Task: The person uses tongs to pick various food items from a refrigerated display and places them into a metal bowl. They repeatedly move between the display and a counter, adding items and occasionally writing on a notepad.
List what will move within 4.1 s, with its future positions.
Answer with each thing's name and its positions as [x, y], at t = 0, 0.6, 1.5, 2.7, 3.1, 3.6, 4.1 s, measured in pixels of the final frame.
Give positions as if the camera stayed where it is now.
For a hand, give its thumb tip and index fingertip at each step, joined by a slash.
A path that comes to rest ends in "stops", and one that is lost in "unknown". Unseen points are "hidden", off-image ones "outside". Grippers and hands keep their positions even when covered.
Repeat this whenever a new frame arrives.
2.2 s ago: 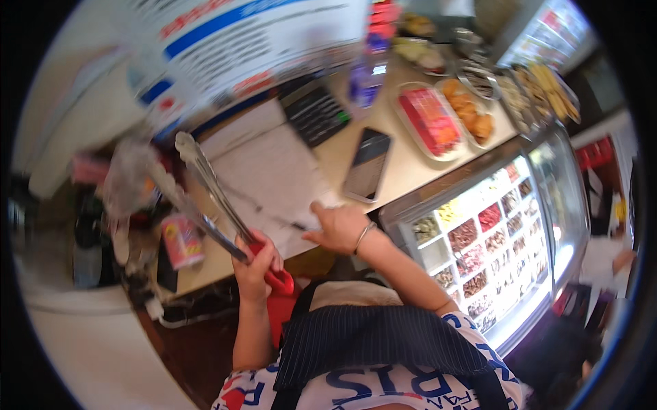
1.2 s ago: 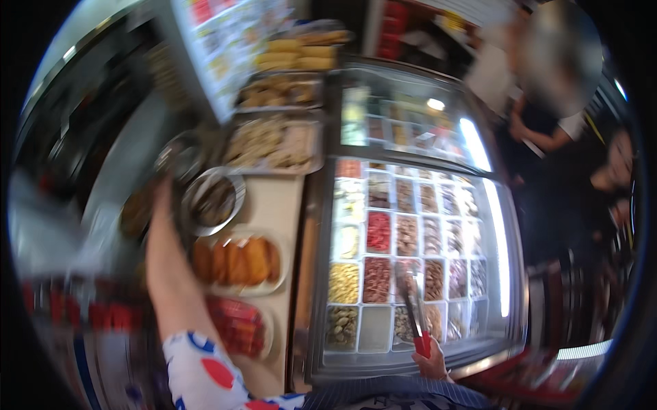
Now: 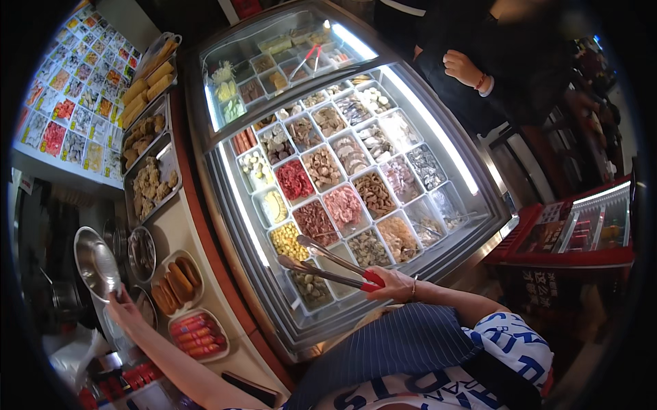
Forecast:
metal tongs with red handles: [334, 269] [398, 254] [406, 208] [396, 215] [406, 216] [413, 216] [396, 205]
stainless steel bowl: [97, 264] [335, 293] [345, 258] [354, 206] [345, 213] [331, 256] [328, 260]
portion of brown meat strips: hidden hidden hidden [368, 204] [352, 213] [338, 255] [339, 255]
left hand: [109, 293]/[108, 287] [324, 316]/[312, 309] [336, 285]/[326, 277] [345, 230]/[333, 221] [342, 237]/[332, 231] [334, 282]/[323, 274] [335, 281]/[326, 275]
right hand: [370, 297]/[369, 276] [425, 272]/[425, 263] [419, 215]/[427, 214] [425, 230]/[428, 221] [433, 231]/[440, 218] [427, 223]/[430, 215] [416, 210]/[417, 205]

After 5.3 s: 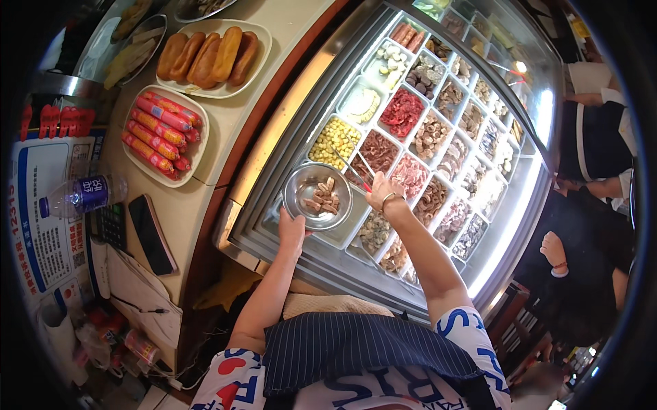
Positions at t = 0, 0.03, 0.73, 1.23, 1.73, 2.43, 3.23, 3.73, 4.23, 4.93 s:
metal tongs with red handles: [358, 171] [358, 170] [359, 174] [355, 190] [372, 174] [360, 172] [387, 237] [414, 259] [400, 253] [353, 179]
stainless steel bowl: [317, 196] [317, 196] [322, 184] [328, 175] [324, 186] [323, 188] [357, 208] [358, 220] [347, 234] [324, 234]
portion of brown meat strips: [323, 197] [323, 197] [327, 185] [331, 180] [329, 189] [328, 192] [359, 212] [364, 226] [352, 242] [332, 235]
portion of small yellow food pieces: hidden hidden hidden [323, 149] [315, 178] [314, 181] [349, 194] [349, 211] [340, 227] [313, 222]
left hand: [302, 217]/[296, 202] [302, 216]/[296, 201] [310, 204]/[304, 191] [317, 195]/[311, 182] [312, 204]/[306, 190] [310, 208]/[306, 195] [334, 222]/[333, 204] [335, 237]/[334, 216] [322, 249]/[323, 229] [300, 254]/[296, 233]
right hand: [371, 194]/[381, 184] [369, 191]/[379, 182] [371, 192]/[379, 186] [368, 215]/[377, 203] [386, 198]/[394, 191] [372, 202]/[381, 194] [389, 269]/[398, 264] [405, 289]/[413, 287] [394, 281]/[401, 275] [360, 193]/[363, 190]

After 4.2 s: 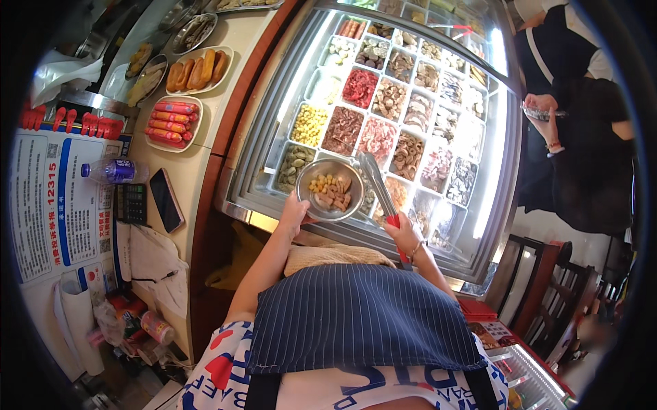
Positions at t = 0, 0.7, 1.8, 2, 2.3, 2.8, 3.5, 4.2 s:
metal tongs with red handles: [382, 197] [332, 150] [348, 169] [378, 170] [403, 204] [397, 213] [397, 204] [400, 207]
stainless steel bowl: [330, 190] [307, 189] [318, 151] [326, 161] [339, 174] [335, 189] [320, 184] [332, 176]
portion of brown meat strips: [336, 196] [314, 189] [321, 158] [332, 167] [343, 180] [338, 194] [327, 187] [339, 181]
portion of small yellow food pieces: [321, 183] [296, 181] [305, 149] [318, 155] [333, 167] [328, 180] [316, 173] [328, 165]
left hand: [309, 205]/[309, 190] [288, 209]/[284, 194] [301, 171]/[300, 158] [310, 178]/[310, 164] [319, 189]/[320, 176] [313, 201]/[314, 189] [301, 200]/[299, 186] [313, 195]/[309, 177]
right hand: [383, 224]/[391, 221] [339, 160]/[343, 158] [362, 200]/[372, 189] [378, 210]/[389, 209] [395, 229]/[397, 234] [392, 233]/[391, 238] stops

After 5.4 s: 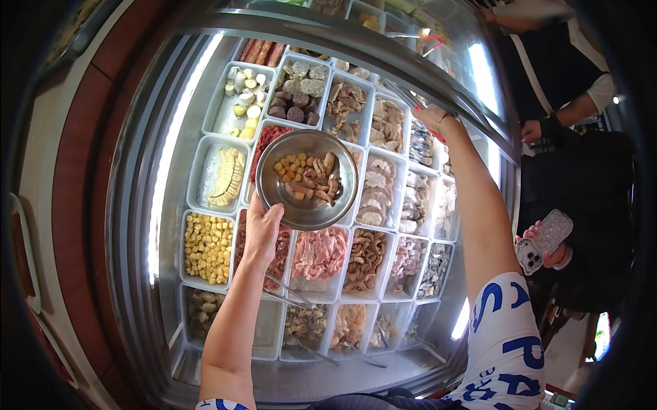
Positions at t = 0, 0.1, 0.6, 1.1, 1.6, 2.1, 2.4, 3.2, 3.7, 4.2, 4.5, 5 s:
metal tongs with red handles: [407, 99] [404, 97] [398, 92] [413, 105] [410, 124] [424, 127] [407, 99] [424, 125] [407, 158] [381, 177] [373, 186] [370, 198]
stainless steel bowl: [307, 179] [308, 173] [322, 126] [352, 98] [357, 99] [353, 100] [345, 104] [349, 100] [350, 105] [343, 122] [337, 125] [328, 134]
portion of brown meat strips: [317, 181] [319, 176] [329, 129] [357, 103] [362, 104] [362, 102] [355, 106] [358, 102] [363, 103] [353, 116] [349, 117] [342, 129]
portion of small yellow food pieces: [293, 166] [294, 160] [307, 114] [336, 90] [341, 91] [337, 90] [330, 94] [332, 91] [335, 94] [327, 111] [320, 114] [312, 121]
portion of round white scallops: hidden hidden hidden hidden [376, 89] [347, 112] [340, 115] [343, 112] [346, 119] [338, 134] [334, 138] [323, 150]
left hand: [281, 206]/[277, 184] [282, 201]/[278, 179] [302, 146]/[300, 129] [337, 113]/[332, 102] [345, 115]/[337, 101] [335, 119]/[329, 102] [329, 124]/[322, 105] [334, 119]/[327, 102] [332, 126]/[327, 111] [325, 143]/[321, 128] [318, 147]/[312, 135] [304, 152]/[304, 138]
right hand: [407, 111]/[426, 111] [403, 107]/[421, 111] [401, 99]/[414, 92] [409, 111]/[416, 113] [417, 151]/[422, 156] [425, 145]/[431, 151] [402, 109]/[415, 107] [420, 134]/[423, 142] [417, 188]/[411, 190] [394, 218]/[408, 202] [385, 230]/[405, 203] [402, 232]/[413, 198]

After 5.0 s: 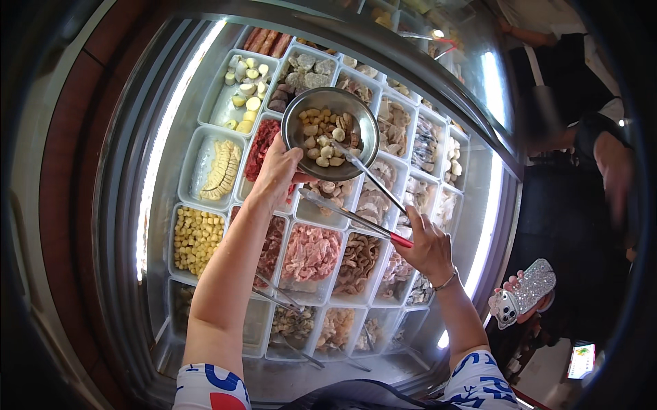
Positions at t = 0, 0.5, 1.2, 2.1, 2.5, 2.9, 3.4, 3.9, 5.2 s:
metal tongs with red handles: [368, 203] [366, 262] [358, 326] [342, 360] [340, 366] [332, 361] [286, 359] [304, 343] [313, 313]
stainless steel bowl: [330, 133] [300, 142] [267, 273] [227, 356] [228, 364] [177, 356] [172, 325] [193, 315] [209, 325]
portion of brown meat strips: [345, 129] [315, 136] [286, 268] [240, 349] [237, 357] [188, 347] [192, 320] [213, 308] [215, 316]
portion of small yellow food pieces: [314, 118] [280, 131] [245, 262] [202, 353] [200, 361] [152, 350] [144, 312] [164, 301] [189, 307]
portion of round white scallops: [322, 150] [297, 160] [268, 290] [237, 366] [236, 372] [192, 366] [180, 339] [198, 330] [213, 338]
left hand: [302, 151]/[304, 136] [274, 173]/[267, 150] [246, 302]/[238, 276] [223, 379]/[207, 354] [221, 387]/[203, 361] [183, 386]/[166, 359] [162, 356]/[154, 328] [173, 347]/[165, 316] [197, 351]/[191, 326]
right hand: [398, 241]/[412, 207] [392, 291]/[405, 263] [362, 374]/[379, 351] [351, 396]/[361, 369] [351, 399]/[360, 375] [341, 397]/[351, 378] [293, 398]/[306, 380] [304, 387]/[316, 366] [308, 333]/[316, 327]

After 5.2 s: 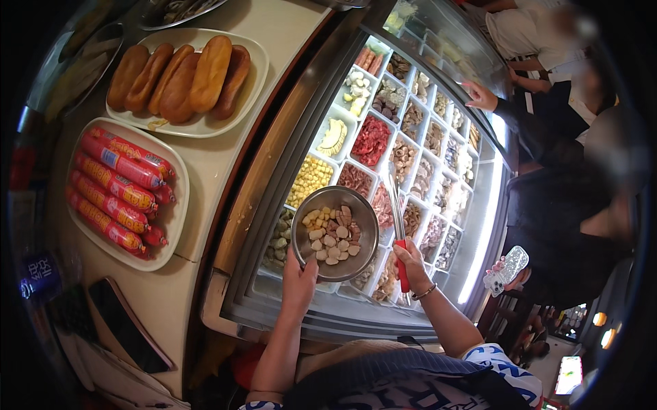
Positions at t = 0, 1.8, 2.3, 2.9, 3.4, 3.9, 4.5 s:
metal tongs with red handles: [399, 234] [413, 117] [409, 109] [231, 22] outside outside outside
stainless steel bowl: [335, 233] [329, 238] [339, 231] [326, 237] [320, 232] stops
portion of brown meat strips: [345, 222] [339, 229] [348, 221] [335, 227] [329, 223] [332, 221] hidden
portion of small yellow food pieces: [318, 218] [313, 227] [323, 221] [311, 224] [305, 219] [305, 216] [303, 214]
portion of round white scallops: [334, 245] [328, 248] [338, 241] [324, 250] [318, 245] stops
left hand: [315, 259]/[307, 240] [310, 269]/[303, 255] [319, 254]/[309, 234] [302, 260]/[295, 236] [298, 255]/[290, 229] [297, 254]/[289, 228] [291, 252]/[286, 233]
right hand: [396, 247]/[397, 248] [414, 116]/[407, 121] [422, 161]/[409, 151] [245, 57]/[257, 67] outside outside outside

